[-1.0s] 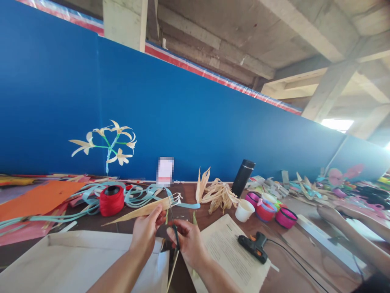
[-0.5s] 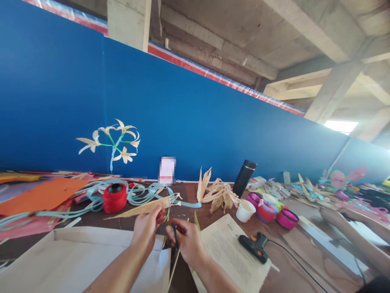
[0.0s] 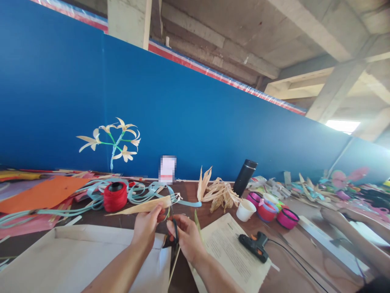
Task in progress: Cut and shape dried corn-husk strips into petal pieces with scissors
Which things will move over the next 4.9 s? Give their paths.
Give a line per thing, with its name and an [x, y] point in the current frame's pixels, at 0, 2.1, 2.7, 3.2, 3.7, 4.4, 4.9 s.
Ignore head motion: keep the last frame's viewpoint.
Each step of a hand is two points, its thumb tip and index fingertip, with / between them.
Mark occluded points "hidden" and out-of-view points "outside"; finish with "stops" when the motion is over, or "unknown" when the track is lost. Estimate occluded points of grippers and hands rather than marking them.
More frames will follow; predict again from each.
right hand: [169, 222]/[168, 223] [170, 225]/[166, 225] [170, 228]/[167, 228] [169, 229]/[168, 229] [171, 227]/[170, 227] [169, 231]/[168, 229] [170, 228]/[167, 225]

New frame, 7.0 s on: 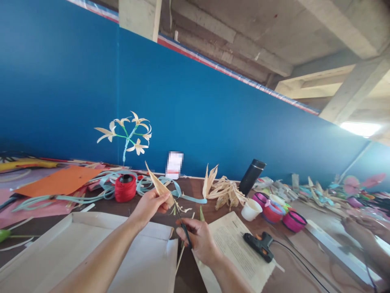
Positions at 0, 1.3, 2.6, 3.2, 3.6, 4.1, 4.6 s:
pointed dried corn husk: [160, 188] [165, 191] [164, 192] [164, 192] [164, 192] [164, 193] [167, 196]
left hand: [172, 194]/[170, 197] [173, 199]/[169, 202] [171, 202]/[169, 203] [173, 204]/[169, 203] [171, 205]/[169, 204] [171, 205]/[168, 205] [174, 210]/[171, 208]

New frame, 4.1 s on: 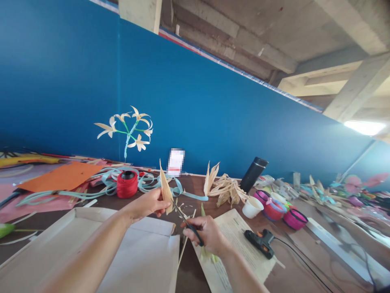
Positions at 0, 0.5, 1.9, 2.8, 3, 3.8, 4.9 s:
pointed dried corn husk: [166, 190] [169, 192] [171, 195] [174, 194] [174, 194] [173, 191] [176, 196]
left hand: [173, 202]/[170, 201] [176, 207]/[173, 204] [175, 209]/[177, 205] [177, 205]/[173, 206] [176, 205]/[174, 206] [178, 202]/[177, 202] [177, 208]/[178, 208]
right hand: [185, 230]/[182, 231] [184, 231]/[182, 230] [185, 231]/[182, 231] [186, 229]/[182, 226] [186, 228]/[182, 224] [187, 226]/[182, 223] [188, 227]/[183, 226]

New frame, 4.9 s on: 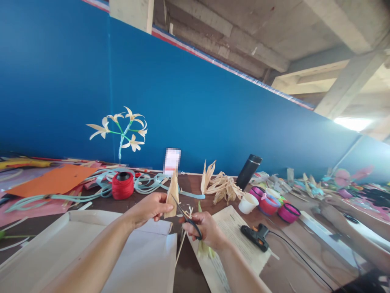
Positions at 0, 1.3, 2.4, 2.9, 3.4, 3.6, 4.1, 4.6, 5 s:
pointed dried corn husk: [172, 195] [165, 184] stops
left hand: [173, 207]/[175, 207] [173, 194]/[173, 195] [174, 199]/[173, 198] [173, 200]/[172, 196] [173, 199]/[172, 197] [173, 199]/[171, 197] [174, 199]/[173, 196] stops

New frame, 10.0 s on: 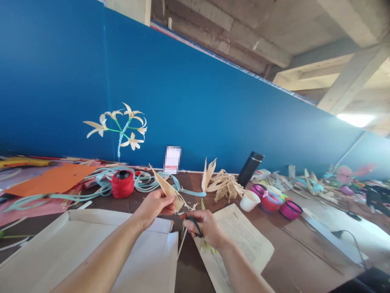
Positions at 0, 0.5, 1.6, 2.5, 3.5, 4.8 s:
pointed dried corn husk: [167, 189] [168, 189] [163, 185] [174, 187] stops
left hand: [178, 196]/[177, 197] [178, 196]/[177, 198] [167, 194]/[166, 195] [172, 197]/[170, 199] [176, 199]/[171, 203] [173, 200]/[170, 204]
right hand: [185, 222]/[181, 220] [189, 219]/[183, 219] [193, 225]/[188, 225] stops

